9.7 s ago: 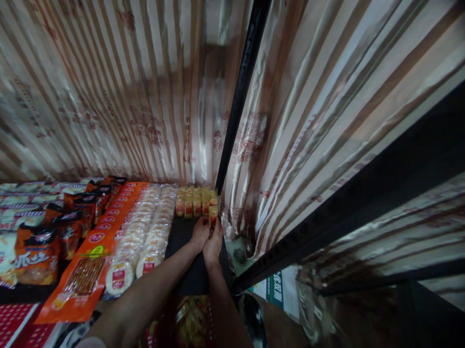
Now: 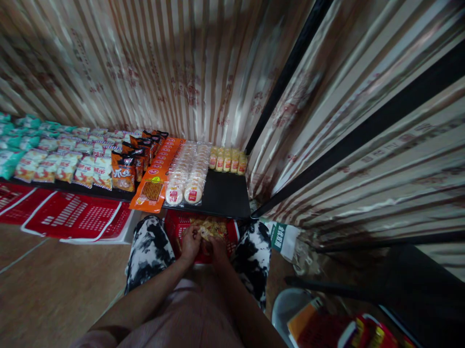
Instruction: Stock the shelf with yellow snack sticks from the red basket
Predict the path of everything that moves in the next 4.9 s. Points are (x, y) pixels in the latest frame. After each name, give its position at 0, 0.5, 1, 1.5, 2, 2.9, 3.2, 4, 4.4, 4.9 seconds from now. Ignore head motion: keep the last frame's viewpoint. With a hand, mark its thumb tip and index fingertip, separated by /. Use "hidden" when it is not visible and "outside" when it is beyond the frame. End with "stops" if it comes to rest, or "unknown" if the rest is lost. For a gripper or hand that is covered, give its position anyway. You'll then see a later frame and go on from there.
yellow snack stick packet: (206, 234) (208, 232) (212, 232) (213, 232) (216, 232) (216, 231) (218, 229) (221, 223) (222, 215) (222, 206)
left hand: (198, 233)/(199, 230) (200, 233)/(201, 230) (205, 230)/(206, 230) (209, 229)/(208, 231) (213, 224)/(212, 229) (210, 224)/(211, 222) (212, 230)/(212, 225) (220, 231)/(217, 223) (221, 223)/(218, 217) (218, 215)/(217, 209)

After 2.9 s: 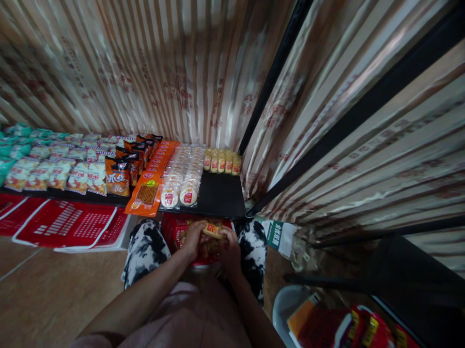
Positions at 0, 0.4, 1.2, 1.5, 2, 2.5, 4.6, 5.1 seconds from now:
yellow snack stick packet: (212, 231) (213, 229) (216, 222) (218, 214) (218, 205) (216, 191) (208, 162) (209, 162)
left hand: (206, 225)/(207, 223) (207, 231)/(207, 226) (215, 231)/(212, 224) (216, 223)/(213, 217) (214, 215)/(212, 209) (215, 208)/(215, 198) unknown
right hand: (223, 237)/(219, 234) (225, 235)/(221, 228) (224, 225)/(225, 220) (222, 220)/(224, 212) (218, 213)/(218, 207) (218, 199)/(218, 193) (213, 176)/(211, 173) (212, 178)/(207, 174)

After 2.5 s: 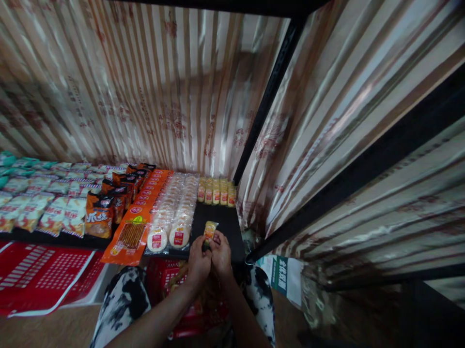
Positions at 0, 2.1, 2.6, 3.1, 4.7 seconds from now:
yellow snack stick packet: (209, 232) (201, 195) (202, 195) (201, 195) (200, 199)
right hand: (211, 240)/(212, 232) (207, 209)/(204, 205) (205, 212)/(201, 206) (205, 211)/(201, 205) (206, 251)/(199, 243)

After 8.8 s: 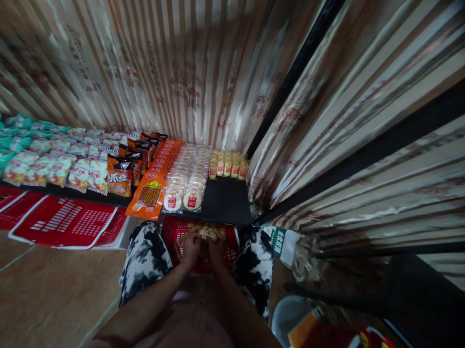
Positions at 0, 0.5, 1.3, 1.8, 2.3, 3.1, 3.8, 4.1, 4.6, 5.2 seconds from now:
yellow snack stick packet: (207, 233) (210, 237) (215, 237) (218, 235) (218, 236) (217, 230) (218, 232) (218, 230) (218, 224) (220, 218)
left hand: (196, 239)/(201, 238) (198, 240)/(203, 238) (205, 247)/(210, 239) (209, 246)/(213, 239) (210, 246)/(214, 238) (212, 239)/(212, 234) (208, 231)/(208, 224) (211, 226)/(209, 220) (216, 224)/(212, 216) (216, 216)/(214, 208)
right hand: (210, 237)/(215, 233) (214, 240)/(218, 233) (219, 238)/(223, 229) (221, 235)/(224, 227) (221, 234)/(225, 225) (221, 233)/(223, 222) (225, 230)/(223, 229) (227, 231)/(226, 226) (226, 231)/(225, 228) (225, 229)/(224, 223)

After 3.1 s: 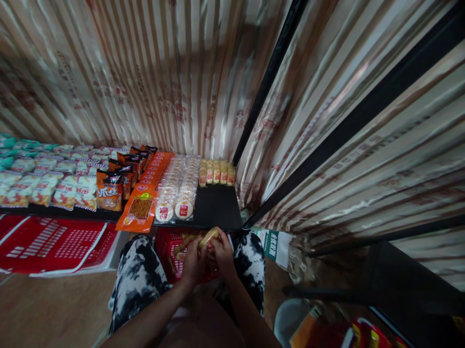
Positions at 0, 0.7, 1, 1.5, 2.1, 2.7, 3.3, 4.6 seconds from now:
yellow snack stick packet: (209, 236) (210, 237) (210, 236) (210, 230) (211, 224) (213, 214) (217, 204) (215, 187)
left hand: (205, 246)/(205, 240) (200, 237)/(200, 231) (203, 232)/(201, 227) (208, 230)/(203, 223) (207, 222)/(205, 214) (211, 213)/(208, 205) (212, 209)/(213, 204) (213, 192)/(213, 188)
right hand: (213, 238)/(215, 227) (217, 234)/(215, 235) (218, 236)/(218, 232) (218, 236)/(217, 233) (217, 234)/(215, 228) (214, 223)/(217, 215) (217, 211)/(218, 207) (215, 195)/(216, 189)

